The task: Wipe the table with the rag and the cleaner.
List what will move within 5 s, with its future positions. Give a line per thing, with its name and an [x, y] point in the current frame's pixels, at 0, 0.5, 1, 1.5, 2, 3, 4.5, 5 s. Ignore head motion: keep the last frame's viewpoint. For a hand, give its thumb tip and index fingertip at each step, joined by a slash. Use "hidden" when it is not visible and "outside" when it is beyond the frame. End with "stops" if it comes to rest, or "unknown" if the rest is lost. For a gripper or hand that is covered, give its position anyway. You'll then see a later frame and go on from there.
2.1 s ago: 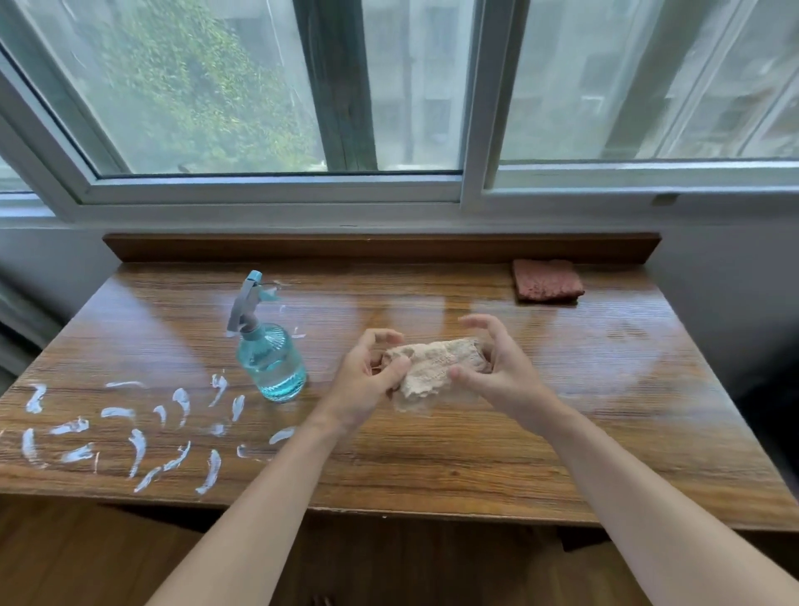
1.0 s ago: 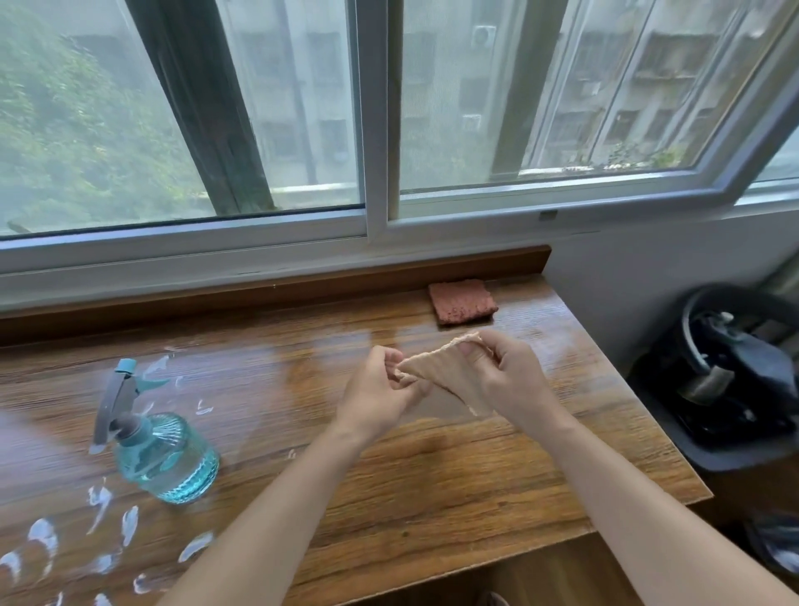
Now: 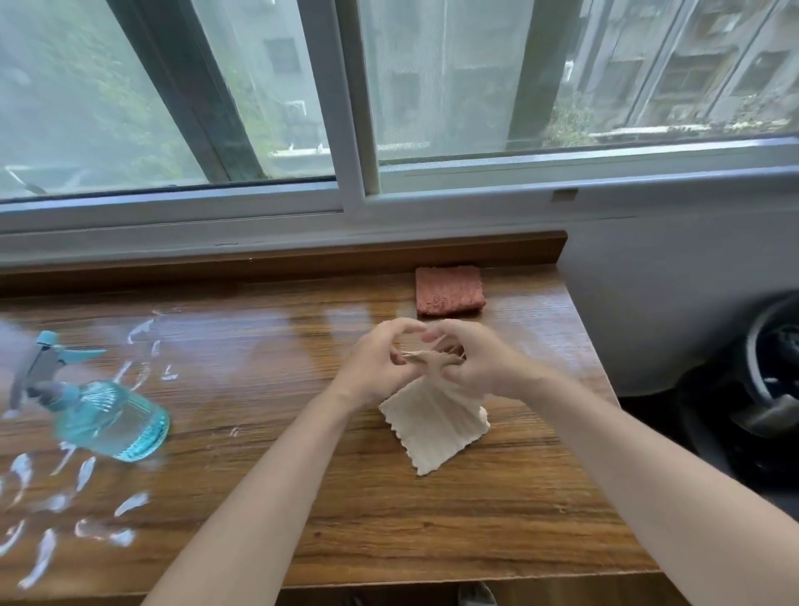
cream cloth with scalloped edges: [433, 412] [426, 410] [427, 418] [507, 375] [528, 282] stops
reddish-brown folded rag: [449, 290] [449, 290] [449, 290] [449, 290] [449, 290] [422, 339] [295, 458] [260, 395]
turquoise spray bottle: [95, 414] [95, 414] [95, 414] [95, 414] [95, 414] [95, 414] [69, 451] [11, 566]
left hand: [430, 364]/[429, 333] [392, 387]/[408, 386] [404, 380]/[422, 379] [485, 373]/[488, 358] [508, 307]/[504, 285] [414, 341]/[413, 332] [53, 412]/[58, 382] outside
right hand: [442, 366]/[423, 345] [437, 428]/[431, 415] [450, 409]/[464, 403] [522, 354]/[525, 345] [541, 289]/[543, 271] [429, 356]/[421, 327] [260, 495]/[283, 444] [219, 423]/[220, 387]

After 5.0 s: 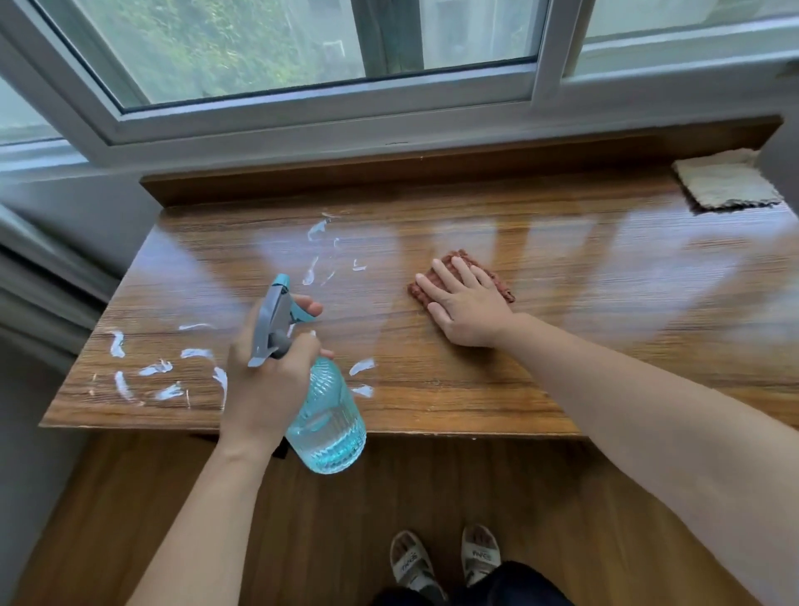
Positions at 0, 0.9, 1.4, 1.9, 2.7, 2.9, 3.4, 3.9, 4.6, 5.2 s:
reddish-brown folded rag: [458, 282] [478, 372] [439, 402] [459, 404] [444, 358] [444, 358] [447, 362] [380, 354] [403, 331] [391, 332]
turquoise spray bottle: [315, 394] [267, 405] [261, 425] [255, 436] [259, 510] [270, 522] [264, 519] [220, 468] [215, 448] [210, 442]
left hand: [312, 331]/[312, 302] [283, 352]/[290, 328] [273, 371]/[282, 352] [270, 381]/[284, 353] [292, 443]/[297, 436] [301, 449]/[304, 448] [285, 450]/[290, 440] [235, 402]/[240, 383] [230, 385]/[235, 366] [222, 382]/[231, 360]
right hand: [431, 303]/[421, 274] [457, 391]/[464, 349] [426, 435]/[416, 386] [429, 439]/[429, 385] [417, 363]/[421, 323] [416, 363]/[422, 323] [416, 362]/[425, 322] [357, 360]/[363, 321] [372, 330]/[382, 297] [361, 333]/[370, 300]

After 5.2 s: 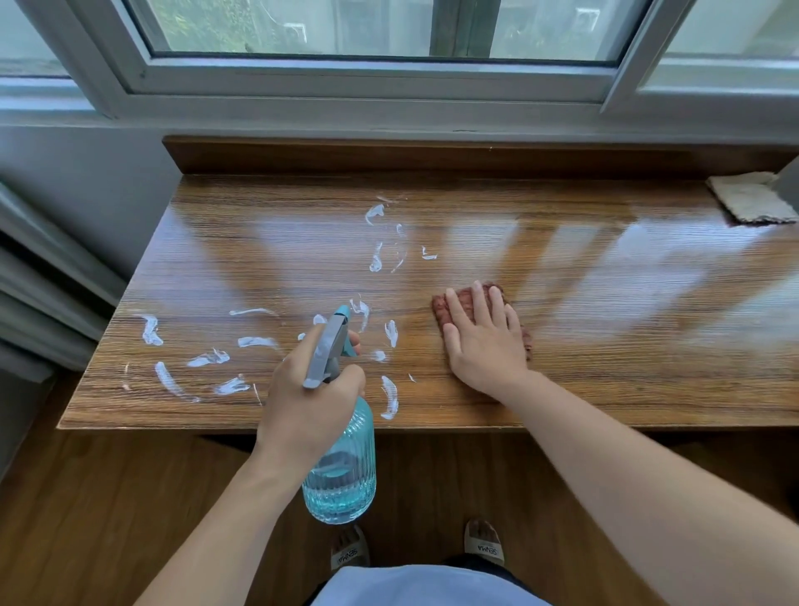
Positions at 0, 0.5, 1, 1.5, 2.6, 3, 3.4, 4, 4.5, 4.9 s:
reddish-brown folded rag: [478, 322] [459, 340] [443, 376] [459, 351] [494, 268] [490, 271] [475, 221] [455, 247] [450, 247] [444, 212]
turquoise spray bottle: [340, 439] [300, 426] [299, 390] [341, 334] [356, 323] [338, 319] [324, 293] [315, 221] [305, 210] [309, 210]
left hand: [358, 370]/[366, 345] [328, 358]/[341, 339] [327, 328]/[342, 315] [358, 279]/[368, 261] [385, 265]/[382, 261] [366, 262]/[365, 257] [346, 239]/[349, 232] [318, 178]/[326, 159] [311, 173]/[317, 149] [314, 173]/[322, 148]
right hand: [451, 323]/[453, 289] [442, 349]/[439, 311] [437, 395]/[420, 359] [454, 376]/[433, 342] [473, 273]/[479, 243] [468, 279]/[471, 250] [450, 225]/[456, 200] [434, 258]/[438, 226] [432, 263]/[433, 232] [423, 212]/[428, 192]

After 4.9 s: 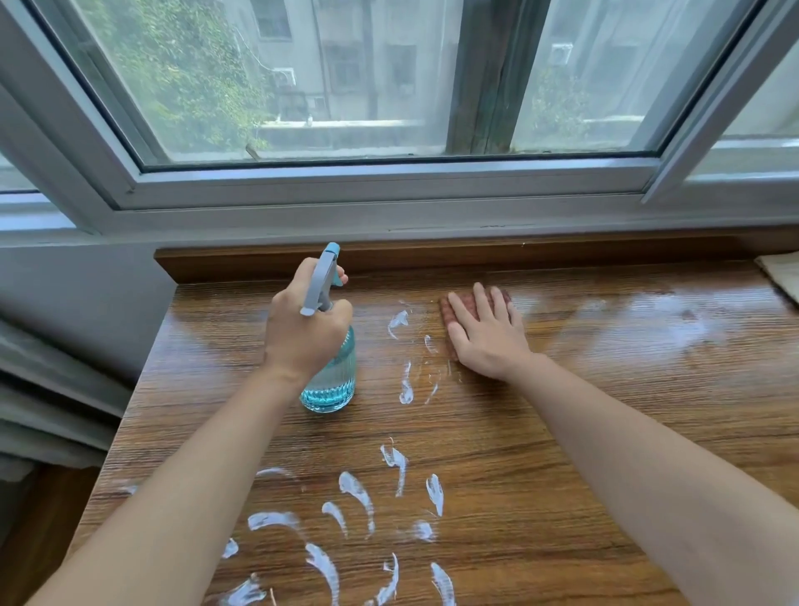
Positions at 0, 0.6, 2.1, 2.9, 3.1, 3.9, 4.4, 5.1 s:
reddish-brown folded rag: [476, 320] [464, 316] [468, 330] [469, 328] [468, 316] [414, 304] [426, 305] [404, 358]
turquoise spray bottle: [328, 354] [331, 352] [289, 407] [297, 345] [295, 339] [297, 340] [304, 339] [312, 340]
left hand: [333, 308]/[342, 280] [333, 306]/[340, 280] [337, 339]/[338, 342] [309, 289]/[319, 277] [299, 289]/[310, 268] [301, 287]/[307, 268] [311, 282]/[314, 269] [324, 277]/[324, 267]
right hand: [454, 323]/[454, 293] [439, 319]/[441, 289] [446, 334]/[451, 301] [447, 329]/[452, 298] [440, 318]/[450, 290] [396, 308]/[391, 280] [403, 309]/[403, 282] [400, 375]/[383, 341]

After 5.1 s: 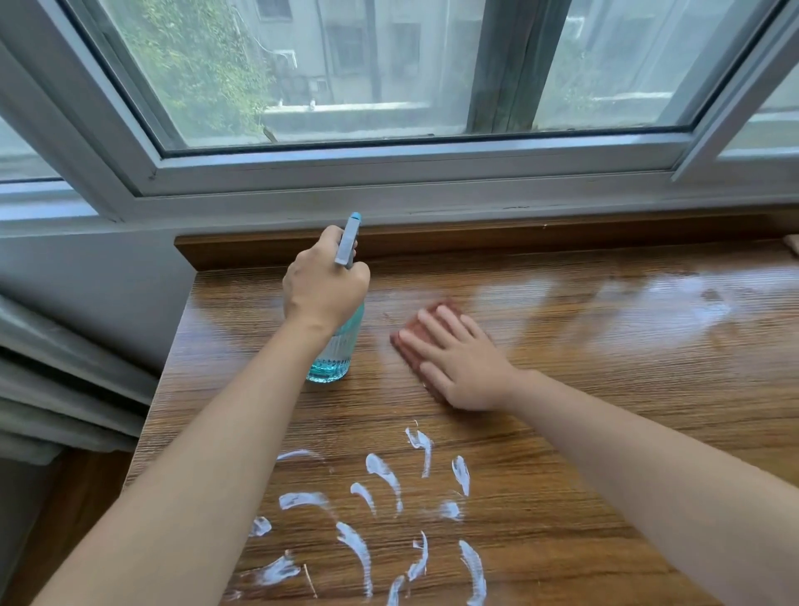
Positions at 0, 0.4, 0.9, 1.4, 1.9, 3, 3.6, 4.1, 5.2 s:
reddish-brown folded rag: [428, 342] [458, 301] [433, 317] [446, 365] [406, 328] [488, 372] [532, 400] [538, 417] [493, 494]
turquoise spray bottle: [338, 325] [326, 325] [327, 324] [325, 324] [329, 325] [336, 330] [345, 589] outside outside
left hand: [349, 261]/[349, 252] [329, 265]/[330, 253] [329, 268]/[331, 254] [326, 269]/[328, 254] [331, 267]/[332, 252] [348, 271]/[349, 259] [392, 493]/[396, 471] outside [333, 589]/[347, 586]
right hand: [425, 359]/[407, 325] [430, 307]/[432, 278] [410, 329]/[414, 290] [435, 389]/[421, 338] [393, 346]/[379, 311] [477, 393]/[465, 350] [525, 426]/[500, 382] [520, 431]/[508, 390] [470, 515]/[470, 452]

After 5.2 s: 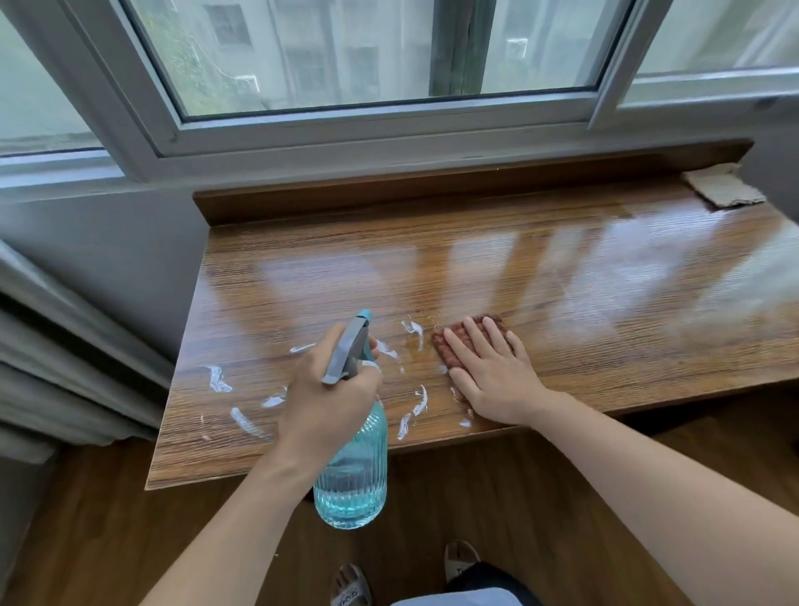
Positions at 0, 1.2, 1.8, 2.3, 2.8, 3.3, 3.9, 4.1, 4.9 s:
reddish-brown folded rag: [471, 350] [468, 369] [452, 314] [438, 315] [444, 346] [421, 329] [415, 300] [445, 348] [461, 367]
turquoise spray bottle: [352, 440] [362, 427] [357, 414] [345, 421] [339, 420] [336, 414] [340, 396] [343, 395] [339, 402]
left hand: [362, 369]/[372, 360] [378, 358]/[386, 341] [372, 352]/[379, 331] [361, 356]/[370, 335] [349, 357]/[360, 335] [349, 349]/[356, 331] [346, 337]/[355, 316] [353, 335]/[359, 316] [350, 344]/[357, 326]
right hand: [455, 365]/[451, 325] [463, 385]/[443, 353] [430, 332]/[428, 300] [428, 331]/[417, 299] [449, 365]/[423, 338] [417, 350]/[398, 322] [403, 311]/[391, 288] [441, 366]/[418, 337] [463, 387]/[434, 358]

